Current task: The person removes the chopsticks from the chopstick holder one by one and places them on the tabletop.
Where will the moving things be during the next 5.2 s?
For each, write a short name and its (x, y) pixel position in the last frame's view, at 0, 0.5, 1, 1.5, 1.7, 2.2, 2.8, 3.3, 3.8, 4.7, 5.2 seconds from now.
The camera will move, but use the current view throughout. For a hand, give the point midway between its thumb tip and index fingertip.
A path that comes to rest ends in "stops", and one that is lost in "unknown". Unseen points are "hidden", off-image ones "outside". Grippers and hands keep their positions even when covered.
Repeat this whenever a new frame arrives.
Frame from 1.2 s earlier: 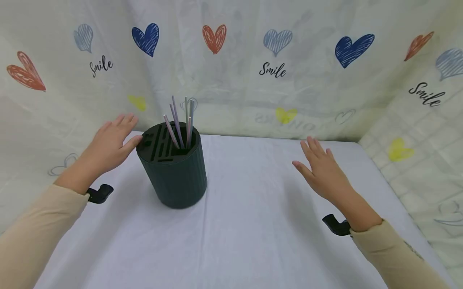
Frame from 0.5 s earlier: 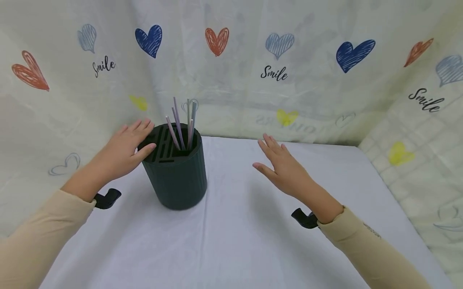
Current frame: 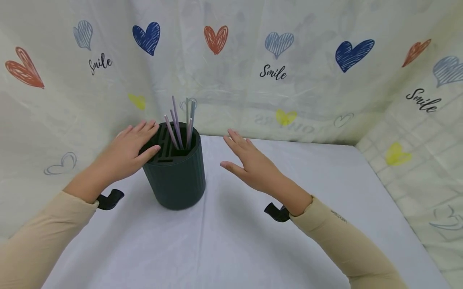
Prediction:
pink chopstick: (190, 134) (190, 134) (190, 134) (190, 134) (190, 134) (189, 135) (200, 117) (229, 90) (240, 129) (220, 191) (218, 197)
right hand: (229, 150) (210, 140) (200, 136) (196, 129) (196, 126) (189, 128) (207, 103) (245, 72) (258, 95) (229, 161) (226, 169)

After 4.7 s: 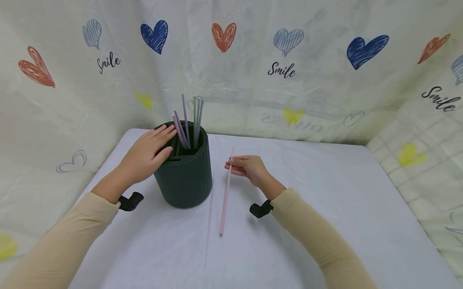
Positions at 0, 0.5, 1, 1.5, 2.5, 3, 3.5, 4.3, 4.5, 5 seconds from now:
pink chopstick: (227, 191) (225, 197) (223, 203) stops
blue chopstick: (199, 123) (199, 123) (199, 123) (199, 123) (199, 123) (199, 123) (197, 124) (201, 111) (208, 105) (247, 90)
right hand: (236, 160) (233, 168) (230, 175) (233, 177) (224, 129) (208, 116) (204, 115) (208, 94) (219, 84) (263, 65)

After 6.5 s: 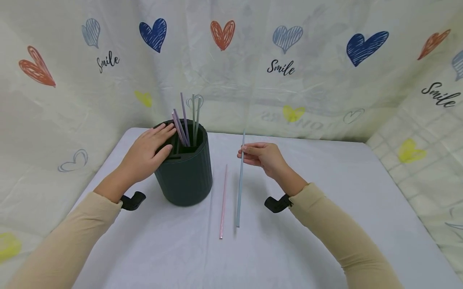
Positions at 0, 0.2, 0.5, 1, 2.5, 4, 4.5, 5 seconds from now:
blue chopstick: (241, 178) (239, 186) (236, 193) (237, 196) (237, 200) stops
right hand: (247, 149) (245, 155) (244, 162) (243, 168) (243, 150) (213, 111) (209, 111) (205, 112)

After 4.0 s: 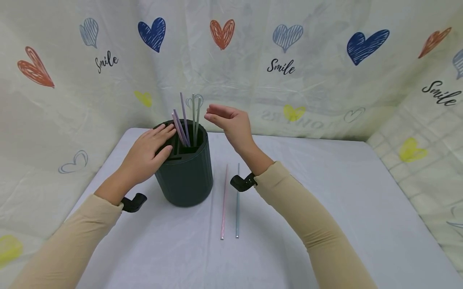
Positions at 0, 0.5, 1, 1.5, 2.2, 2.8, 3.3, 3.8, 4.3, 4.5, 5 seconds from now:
pale green chopstick: (198, 122) (198, 122) (198, 122) (197, 122) (201, 107) (235, 80) (258, 122) (255, 175) (252, 191) (251, 196) (250, 201)
right hand: (213, 111) (209, 111) (205, 112) (202, 112) (208, 89) (253, 52) (273, 90) (262, 141) (260, 162) (258, 165) (256, 171)

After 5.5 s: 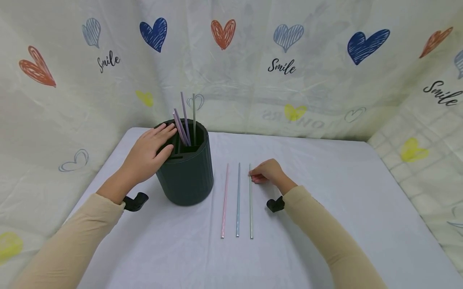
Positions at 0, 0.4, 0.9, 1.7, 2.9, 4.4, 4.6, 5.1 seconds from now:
pale green chopstick: (195, 119) (195, 119) (195, 119) (194, 120) (231, 79) (270, 179) (270, 185) (267, 197)
right hand: (256, 172) (243, 144) (217, 118) (200, 106) (253, 49) (276, 145) (274, 153) (270, 165)

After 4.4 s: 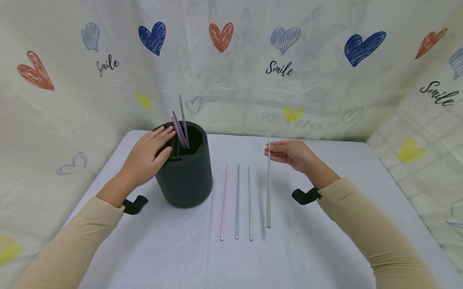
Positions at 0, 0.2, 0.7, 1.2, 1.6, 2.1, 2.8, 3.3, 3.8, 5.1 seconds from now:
pale green chopstick: (268, 181) (269, 187) (266, 198) (264, 203) stops
purple chopstick: (180, 129) (180, 129) (180, 129) (180, 129) (180, 129) (180, 129) (180, 129) (180, 129) (180, 129) (206, 100)
right hand: (274, 146) (273, 154) (269, 166) (266, 174) (266, 175) (264, 155) (230, 128) (210, 121) (189, 122) (215, 82)

